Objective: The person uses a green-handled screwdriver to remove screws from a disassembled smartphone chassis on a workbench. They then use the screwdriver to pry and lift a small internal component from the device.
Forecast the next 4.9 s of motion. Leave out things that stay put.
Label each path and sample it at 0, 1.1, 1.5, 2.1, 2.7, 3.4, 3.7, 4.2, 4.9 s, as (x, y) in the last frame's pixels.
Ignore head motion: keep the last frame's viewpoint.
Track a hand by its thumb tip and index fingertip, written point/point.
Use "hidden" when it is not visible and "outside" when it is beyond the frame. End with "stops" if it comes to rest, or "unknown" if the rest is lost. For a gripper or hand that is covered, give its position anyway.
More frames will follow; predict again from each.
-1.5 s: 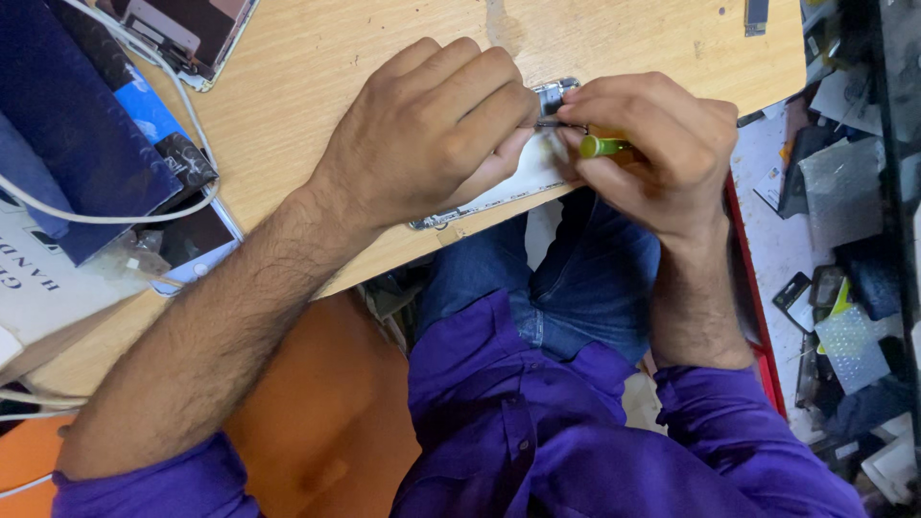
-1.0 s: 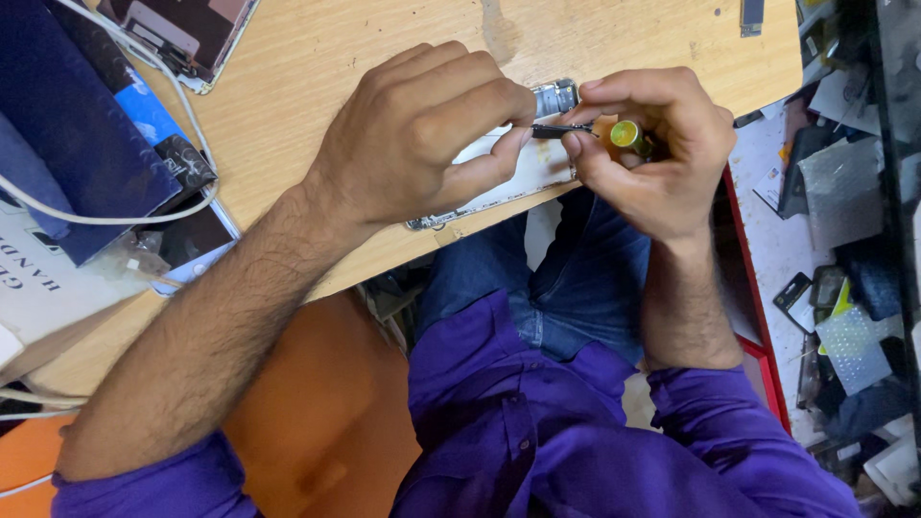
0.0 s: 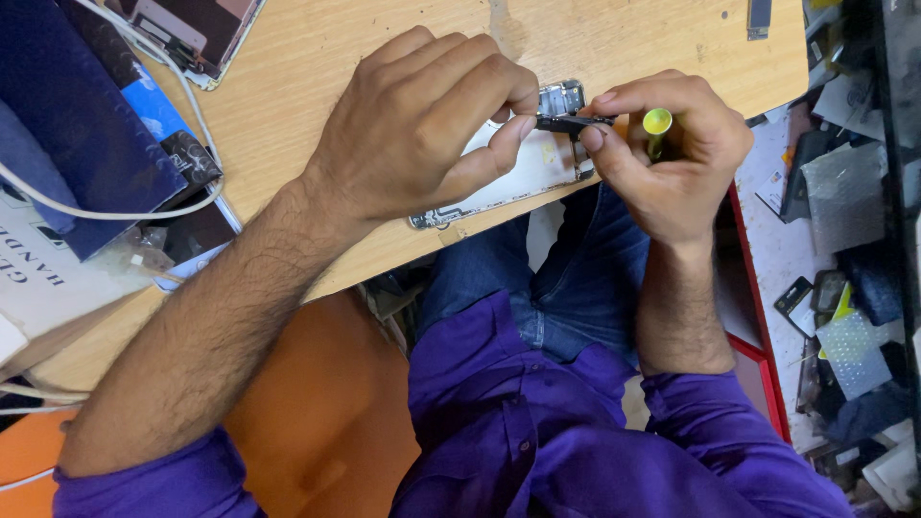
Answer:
green-handled screwdriver: (656, 135) (656, 142) (653, 158) (657, 179) (653, 193) (662, 196) (665, 200) (640, 193) (645, 178)
left hand: (508, 115)/(501, 111) (527, 116)/(521, 94) (535, 120)/(526, 97) (528, 121)/(536, 95) (522, 124)/(528, 96) (527, 125)/(534, 108) (529, 139)/(547, 114) (537, 132)/(541, 109) (543, 149)/(546, 99)
right hand: (591, 124)/(612, 105) (591, 118)/(622, 99) (585, 125)/(622, 108) (588, 134)/(629, 125) (585, 137)/(632, 130) (596, 138)/(636, 128) (603, 142)/(635, 141) (583, 128)/(630, 123) (584, 114)/(607, 106)

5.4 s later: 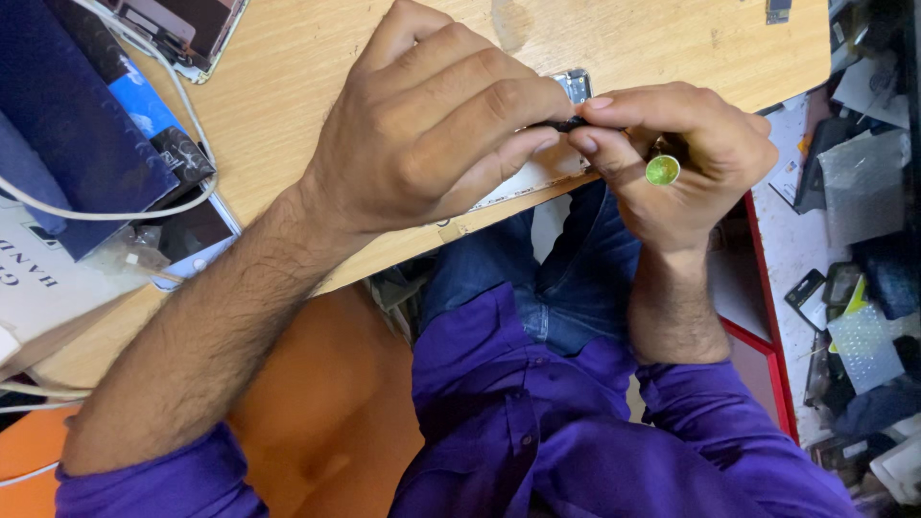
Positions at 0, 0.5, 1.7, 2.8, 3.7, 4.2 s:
green-handled screwdriver: (662, 164) (654, 168) (634, 148) (602, 153) (592, 177) (625, 167)
small black phone component: (567, 122) (561, 124) (567, 96) (577, 82) (487, 96) (628, 101)
left hand: (532, 143)/(544, 111) (535, 142)/(535, 112) (511, 111)/(519, 95) (520, 104)/(520, 85) (408, 110)/(387, 93) (470, 119)/(462, 78)
right hand: (583, 123)/(609, 104) (578, 124)/(605, 109) (597, 92)/(599, 88) (542, 103)/(570, 73) (553, 144)/(575, 119) (579, 138)/(607, 108)

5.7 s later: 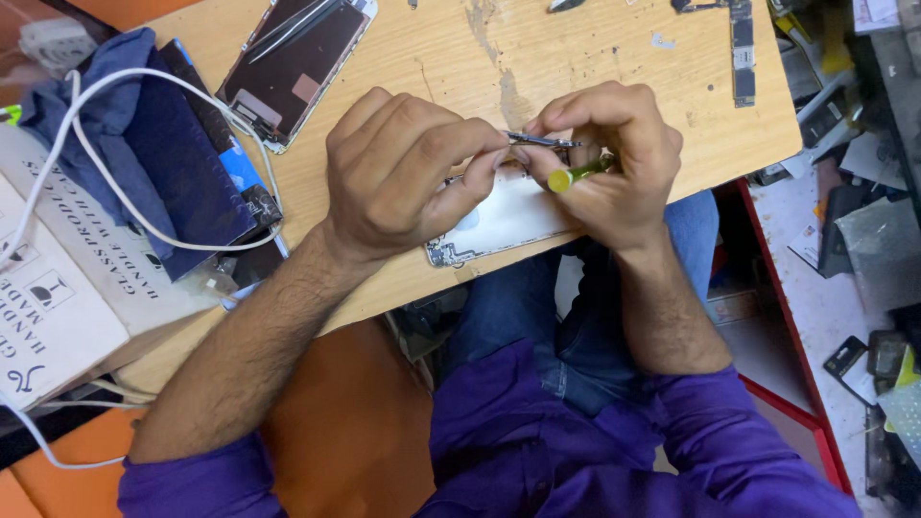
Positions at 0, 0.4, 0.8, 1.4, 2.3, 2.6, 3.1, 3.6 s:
green-handled screwdriver: (583, 173) (592, 174) (589, 170) (592, 172) (586, 177) (589, 177) (608, 149) (589, 152)
small black phone component: (544, 141) (535, 144) (533, 139) (538, 143) (530, 147) (530, 146) (533, 132) (521, 132)
left hand: (494, 144)/(488, 135) (490, 143)/(482, 130) (486, 139)/(479, 128) (483, 147)/(485, 132) (478, 147)/(483, 136) (474, 152)/(480, 135) (482, 151)/(484, 129) (479, 141)/(478, 125)
right hand: (518, 145)/(559, 111) (516, 149)/(564, 115) (517, 145)/(555, 119) (524, 148)/(560, 123) (523, 154)/(560, 125) (524, 151)/(559, 123) (529, 136)/(568, 108) (521, 133)/(541, 110)

